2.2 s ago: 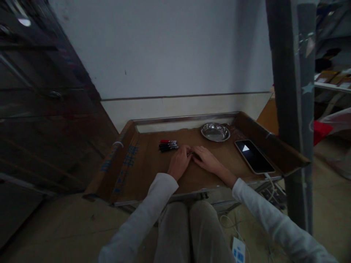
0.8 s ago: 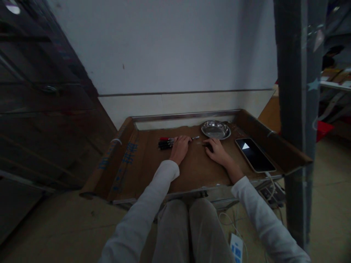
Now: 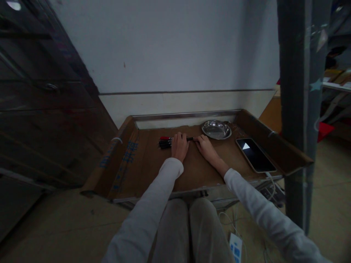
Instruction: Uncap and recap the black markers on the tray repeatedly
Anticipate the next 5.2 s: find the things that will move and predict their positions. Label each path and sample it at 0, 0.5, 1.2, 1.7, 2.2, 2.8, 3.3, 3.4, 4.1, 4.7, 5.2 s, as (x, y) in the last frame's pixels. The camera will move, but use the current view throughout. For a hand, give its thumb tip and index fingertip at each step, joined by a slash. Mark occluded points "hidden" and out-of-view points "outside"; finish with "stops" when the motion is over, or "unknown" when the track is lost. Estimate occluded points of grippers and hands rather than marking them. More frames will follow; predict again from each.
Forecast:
black marker: (166, 147) (166, 147) (166, 147) (171, 147) (172, 147) (173, 149) (176, 150) (175, 150) (175, 150) (175, 150) (180, 148)
left hand: (189, 141)/(187, 138) (187, 140)/(186, 137) (182, 139)/(181, 139) (165, 152)/(165, 149) (164, 151)/(164, 147) (167, 153)/(167, 149) (170, 152)/(170, 150) (170, 152)/(170, 150) (171, 153)/(171, 150) (171, 153)/(171, 150) (177, 150)/(177, 147)
right hand: (198, 142)/(194, 141) (197, 140)/(193, 138) (198, 139)/(193, 136) (196, 139)/(193, 137) (187, 144)/(188, 137) (193, 144)/(193, 144) (197, 143)/(198, 141) (197, 142)/(198, 142) (189, 141)/(189, 141) (198, 140)/(197, 140) (192, 141)/(190, 141)

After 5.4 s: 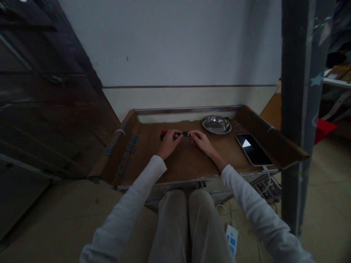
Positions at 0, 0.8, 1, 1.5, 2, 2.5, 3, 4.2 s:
black marker: (183, 134) (183, 129) (182, 127) (189, 138) (188, 134) stops
left hand: (182, 136)/(182, 134) (178, 125)/(177, 124) (175, 125)/(174, 124) (186, 142)/(187, 140) (183, 138)/(187, 136) (189, 141)/(189, 140) (186, 138)/(187, 137) (168, 141)/(168, 138)
right hand: (191, 134)/(188, 134) (193, 134)/(191, 131) (194, 134)/(193, 130) (194, 137)/(191, 136) (194, 142)/(193, 140) (193, 141)/(192, 140) (196, 137)/(195, 135) (195, 138)/(194, 129)

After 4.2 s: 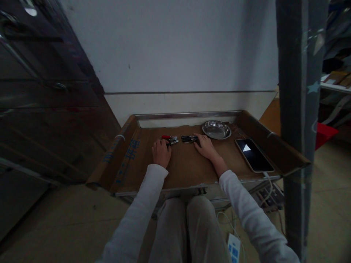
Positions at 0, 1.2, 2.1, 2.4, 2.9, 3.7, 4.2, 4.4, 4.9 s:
black marker: (172, 142) (187, 138) (187, 144) (188, 144) (191, 144) stops
black marker: (172, 140) (172, 140) (172, 140) (172, 140) (172, 140) (171, 139) (172, 142) (190, 145) (192, 147)
left hand: (169, 147)/(168, 143) (185, 134)/(184, 130) (185, 145)/(189, 144) (184, 145)/(189, 143) (188, 147)/(189, 147) (171, 145)/(171, 141) (171, 142)/(170, 141) (185, 145)/(185, 144) (190, 149)/(189, 144)
right hand: (196, 143)/(194, 134) (195, 140)/(191, 139) (194, 151)/(189, 148) (195, 152)/(194, 149) (197, 147)/(196, 145) (194, 151)/(189, 150) (195, 147)/(191, 142) (194, 148)/(192, 138) (194, 152)/(192, 149)

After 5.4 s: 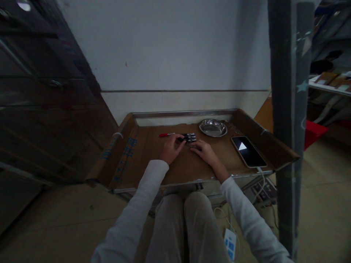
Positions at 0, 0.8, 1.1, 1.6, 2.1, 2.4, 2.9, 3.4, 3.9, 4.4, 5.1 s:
black marker: (185, 140) (191, 145) (192, 144) (188, 146) (187, 146) (186, 147) (185, 145) (185, 144) (189, 143) stops
left hand: (184, 143)/(183, 138) (186, 145)/(184, 143) (188, 148)/(186, 146) (184, 145)/(187, 143) (181, 147)/(187, 144) (178, 147)/(184, 145) (177, 146)/(179, 145) (179, 145)/(180, 144) (186, 147)/(187, 145) (186, 146)/(186, 145) (168, 138)/(168, 136)
right hand: (192, 149)/(190, 146) (197, 146)/(196, 147) (199, 143)/(198, 144) (193, 148)/(193, 148) (193, 149)/(191, 149) (193, 149)/(191, 148) (193, 148)/(189, 146) (192, 148)/(188, 145) (195, 146)/(191, 145) (195, 145)/(192, 145) (198, 145)/(194, 143)

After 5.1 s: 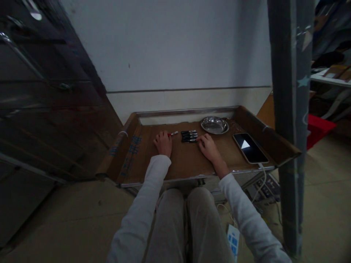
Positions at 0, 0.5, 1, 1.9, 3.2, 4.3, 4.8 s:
red marker: (172, 134) (188, 140) (188, 138) (191, 143) stops
left hand: (170, 136)/(170, 134) (188, 142)/(187, 134) (188, 141)/(186, 134) (189, 145)/(188, 144) (187, 146)/(186, 145) (171, 140)/(168, 133) (171, 140)/(169, 133)
right hand: (200, 142)/(196, 140) (194, 144)/(191, 141) (192, 148)/(190, 147) (197, 141)/(194, 134) (195, 146)/(192, 145) (204, 143)/(200, 137) (204, 143)/(199, 137)

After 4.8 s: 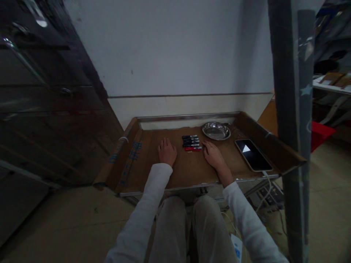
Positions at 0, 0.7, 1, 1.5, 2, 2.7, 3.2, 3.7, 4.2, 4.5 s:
red marker: (193, 148) (195, 149) (194, 148) (194, 146) (194, 145) (194, 144) (185, 139) (176, 142) (171, 142) (171, 142)
left hand: (173, 145)/(171, 138) (187, 150)/(188, 148) (191, 154)/(189, 152) (191, 146)/(190, 146) (194, 149)/(193, 147) (191, 148)/(191, 146) (183, 142)/(184, 139) (176, 142)/(177, 141) (188, 148)/(189, 148) (188, 149)/(189, 148)
right hand: (207, 149)/(202, 143) (201, 150)/(197, 149) (200, 151)/(197, 150) (199, 146)/(198, 145) (197, 148)/(195, 146) (204, 144)/(202, 143) (200, 149)/(196, 136) (202, 149)/(199, 147) stops

